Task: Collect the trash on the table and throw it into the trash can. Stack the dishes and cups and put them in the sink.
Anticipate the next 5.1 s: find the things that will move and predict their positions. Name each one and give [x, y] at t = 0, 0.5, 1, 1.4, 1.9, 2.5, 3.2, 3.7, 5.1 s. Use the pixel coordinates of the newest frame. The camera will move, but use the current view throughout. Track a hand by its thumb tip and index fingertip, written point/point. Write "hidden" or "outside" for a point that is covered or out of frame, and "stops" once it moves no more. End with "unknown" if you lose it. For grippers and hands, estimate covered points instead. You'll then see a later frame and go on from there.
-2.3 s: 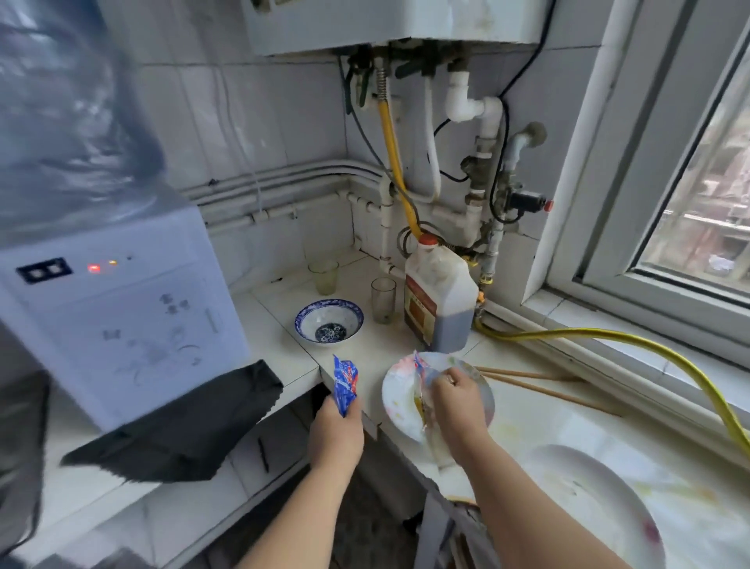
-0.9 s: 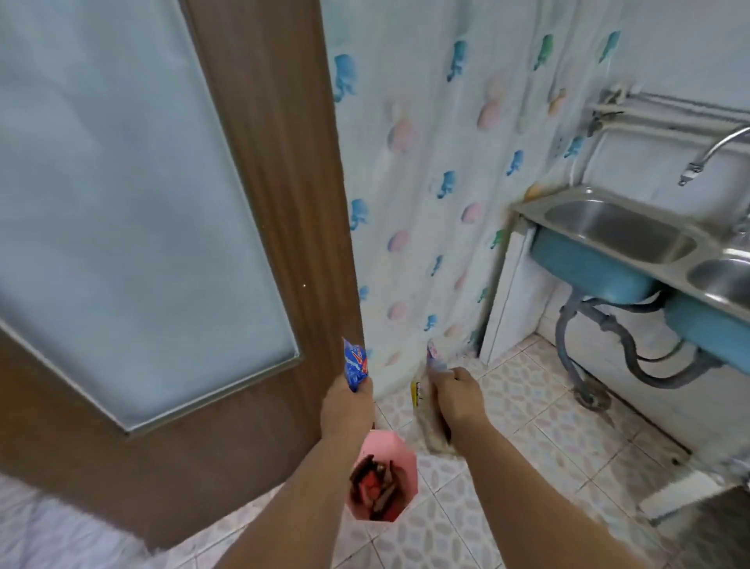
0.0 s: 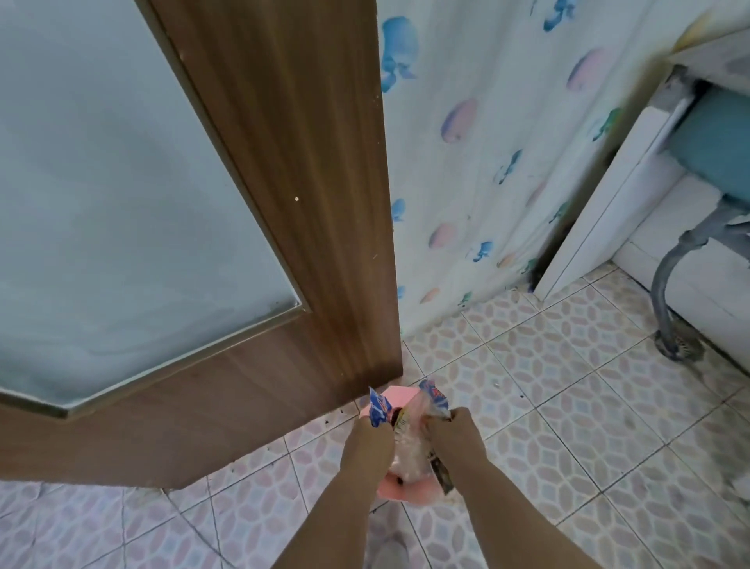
blue snack wrapper: [379, 408] [378, 409] [418, 420] [418, 420] hidden hidden hidden hidden hidden
clear plastic food wrappers: [416, 436] [419, 443] [418, 457] [418, 457] hidden hidden hidden hidden hidden
left hand: [379, 427]/[380, 424] [391, 405]/[384, 408] [385, 373]/[388, 381] [492, 303]/[481, 322] unknown
right hand: [427, 419]/[434, 420] [404, 431]/[427, 421] [428, 406]/[423, 405] [544, 359]/[540, 353] unknown

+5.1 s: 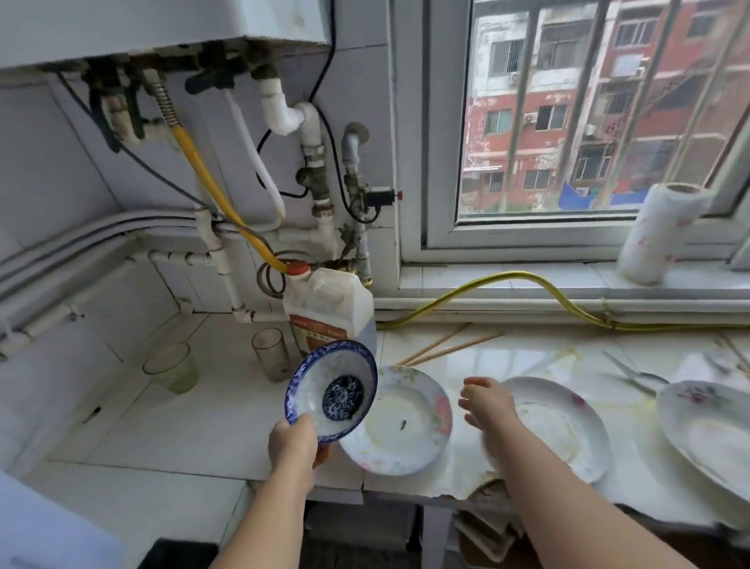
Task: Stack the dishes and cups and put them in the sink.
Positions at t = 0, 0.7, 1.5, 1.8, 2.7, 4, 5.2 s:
blue-and-white patterned bowl: [332, 392] [405, 391] [366, 386] [374, 398] [390, 408] [398, 404] [398, 404]
small white plate with pink flowers: [553, 429] [547, 430] [420, 412] [411, 418] [422, 425] stops
wide greenish glass cup: [172, 368] [172, 368] [172, 368] [172, 368] [172, 368] [175, 359] [251, 351]
narrow clear glass cup: [272, 354] [272, 354] [272, 354] [272, 354] [272, 354] [274, 350] [261, 342]
left hand: [307, 423]/[311, 420] [377, 417]/[372, 397] [335, 410]/[341, 409] [340, 416]/[348, 413] [351, 417]/[351, 417] [200, 352]/[145, 353] [275, 358]/[234, 323]
right hand: [468, 395]/[460, 384] [603, 463]/[609, 458] [472, 423]/[458, 417] [457, 421]/[449, 413] [438, 373]/[428, 362] [254, 346]/[278, 319] [243, 352]/[263, 316]

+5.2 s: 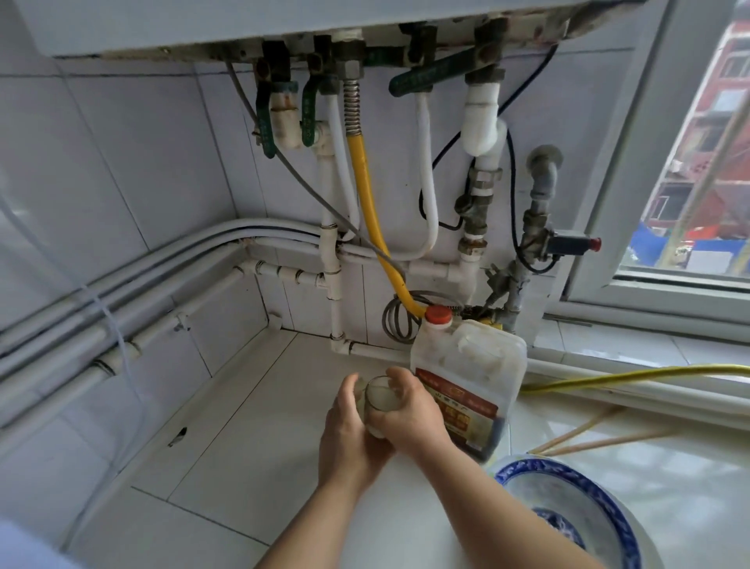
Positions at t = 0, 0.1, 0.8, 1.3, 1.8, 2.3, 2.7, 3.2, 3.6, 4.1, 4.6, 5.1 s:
wide greenish glass cup: [369, 411] [383, 414] [601, 553] [579, 535] [559, 522] [559, 522] [559, 522] [559, 522] [559, 522] hidden hidden hidden
narrow clear glass cup: [383, 401] [393, 403] [600, 513] [589, 500] [570, 497] [570, 497] [570, 497] [570, 497] [570, 497] hidden hidden hidden
bunch of wooden chopsticks: [592, 438] [592, 438] [592, 438] [592, 438] [592, 438] [592, 438] [592, 438] [583, 439] [689, 496] outside outside outside
left hand: [403, 429]/[355, 373] [414, 434]/[371, 375] [641, 542]/[539, 457] [627, 528]/[531, 442] [601, 410]/[532, 379] [684, 437]/[656, 399] [630, 452]/[603, 418] [600, 444]/[581, 417] [630, 447]/[616, 421] outside outside outside
right hand: [366, 414]/[386, 367] [373, 412]/[392, 365] [674, 535]/[674, 480] [685, 508]/[668, 473] [669, 494]/[649, 465] [690, 480]/[666, 449] [660, 474]/[625, 442] [619, 449]/[588, 419] [687, 483]/[664, 465] outside outside outside

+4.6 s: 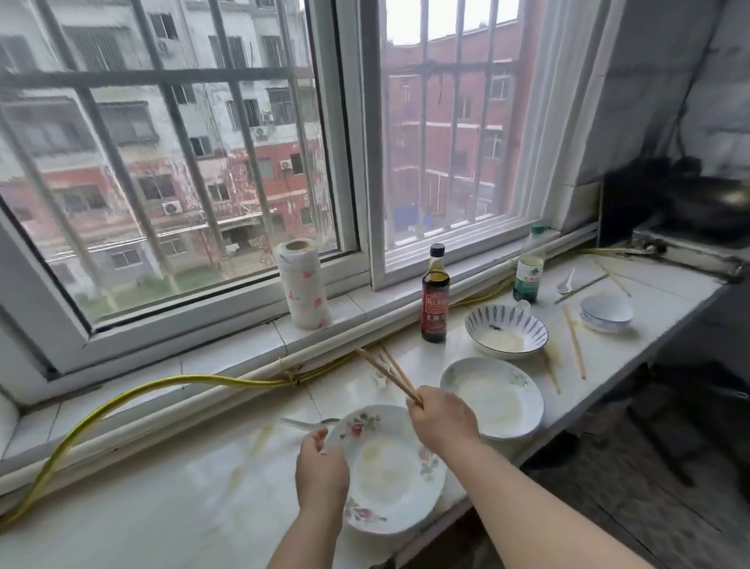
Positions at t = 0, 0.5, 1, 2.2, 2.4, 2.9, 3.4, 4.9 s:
bunch of wooden chopsticks: [404, 387] [427, 387] [401, 369] [415, 338] [457, 346] [527, 380] [539, 406] [452, 389]
large white plate with roses: [382, 467] [382, 467] [382, 467] [385, 470] [387, 467] [390, 451] [396, 445] [410, 492]
white plate with green flowers: [492, 397] [492, 397] [492, 397] [492, 397] [492, 397] [492, 397] [486, 392] [401, 435]
left hand: [333, 442]/[324, 430] [354, 428]/[344, 420] [329, 429]/[327, 424] [329, 428]/[336, 442] [329, 431]/[336, 448] [333, 444]/[343, 454] [353, 471]/[346, 463] [347, 443]/[334, 432]
right hand: [411, 396]/[414, 410] [440, 399]/[435, 403] [415, 381]/[412, 379] [424, 350]/[424, 353] [465, 365]/[464, 369] [538, 401]/[548, 399] [535, 411]/[531, 405] [452, 401]/[451, 410]

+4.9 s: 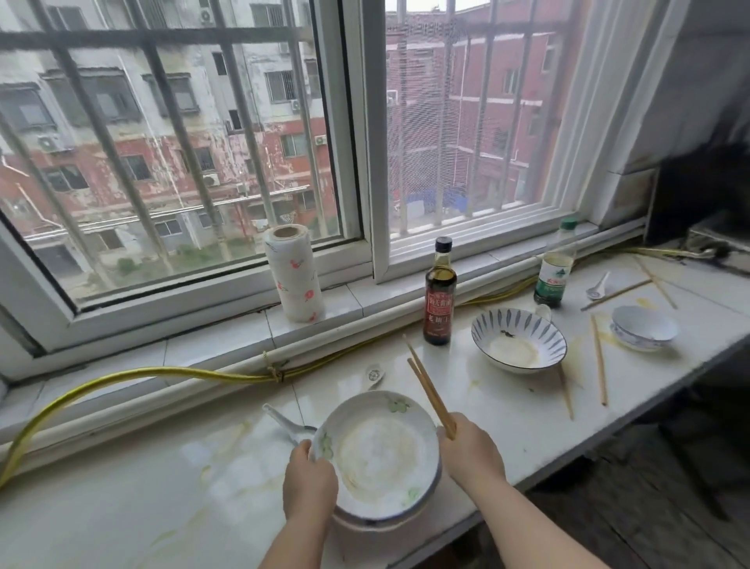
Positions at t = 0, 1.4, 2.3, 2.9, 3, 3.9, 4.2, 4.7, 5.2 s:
bunch of wooden chopsticks: [441, 408] [616, 347] [567, 350] [622, 314] [642, 308] [678, 310] [647, 287] [588, 315] [592, 305]
pair of wooden chopsticks: [582, 371] [582, 371] [574, 350] hidden hidden hidden hidden hidden hidden
white plate with green flowers: [377, 454] hidden hidden hidden hidden [415, 457] stops
blue-striped bowl: [518, 340] [518, 344] [505, 344] [497, 349] [499, 349] [567, 352] [572, 354] [570, 357] [561, 358]
small white bowl: [643, 327] [643, 327] [643, 327] [643, 327] [643, 327] [635, 314] [602, 297] [573, 351] [559, 356]
left hand: [317, 456]/[308, 440] [505, 353]/[491, 354] [482, 350]/[478, 341] [480, 353]/[466, 348] [483, 351]/[469, 347] [553, 357]/[541, 350] [557, 362]/[550, 357] [556, 363]/[562, 367] [550, 373]/[555, 371]
right hand: [439, 422]/[437, 432] [621, 358]/[621, 366] [568, 362]/[573, 364] [614, 328]/[619, 332] [626, 322]/[631, 331] [669, 318]/[665, 324] [642, 295]/[638, 296] [609, 332]/[605, 335] [598, 318]/[597, 324]

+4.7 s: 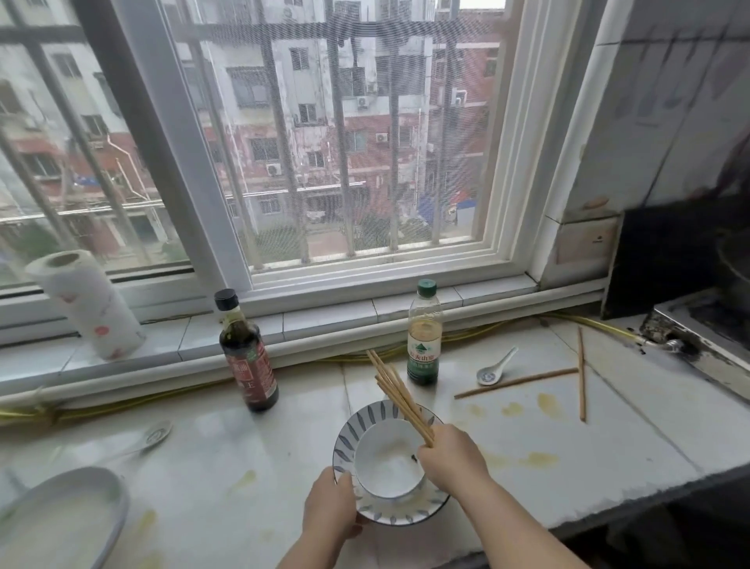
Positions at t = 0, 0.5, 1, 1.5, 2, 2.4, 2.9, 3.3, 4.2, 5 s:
bunch of wooden chopsticks: [412, 417] [414, 405] [270, 416] [152, 460] [172, 471] [190, 465] [279, 457] [488, 415] [603, 379] [578, 360]
blue-striped bowl: [390, 465] [375, 463] [204, 474] [33, 541] [44, 541] [39, 544] [33, 529] [33, 529] hidden hidden
small white bowl: [390, 459] [376, 460] [204, 468] [41, 535] [53, 533] [45, 538] [19, 536] [19, 536] hidden hidden
left hand: [343, 476]/[353, 482] [322, 490]/[335, 487] [115, 532]/[138, 527] outside outside outside [126, 483]/[136, 464] [361, 442]/[365, 435] [500, 385]/[501, 376] [511, 376]/[515, 376]
right hand: [427, 448]/[425, 449] [413, 426]/[412, 434] [252, 431]/[251, 443] [139, 485]/[133, 496] [162, 495]/[155, 506] [179, 494]/[174, 505] [266, 483]/[259, 490] [472, 440]/[469, 443] [598, 398]/[591, 402] [579, 373]/[585, 375]

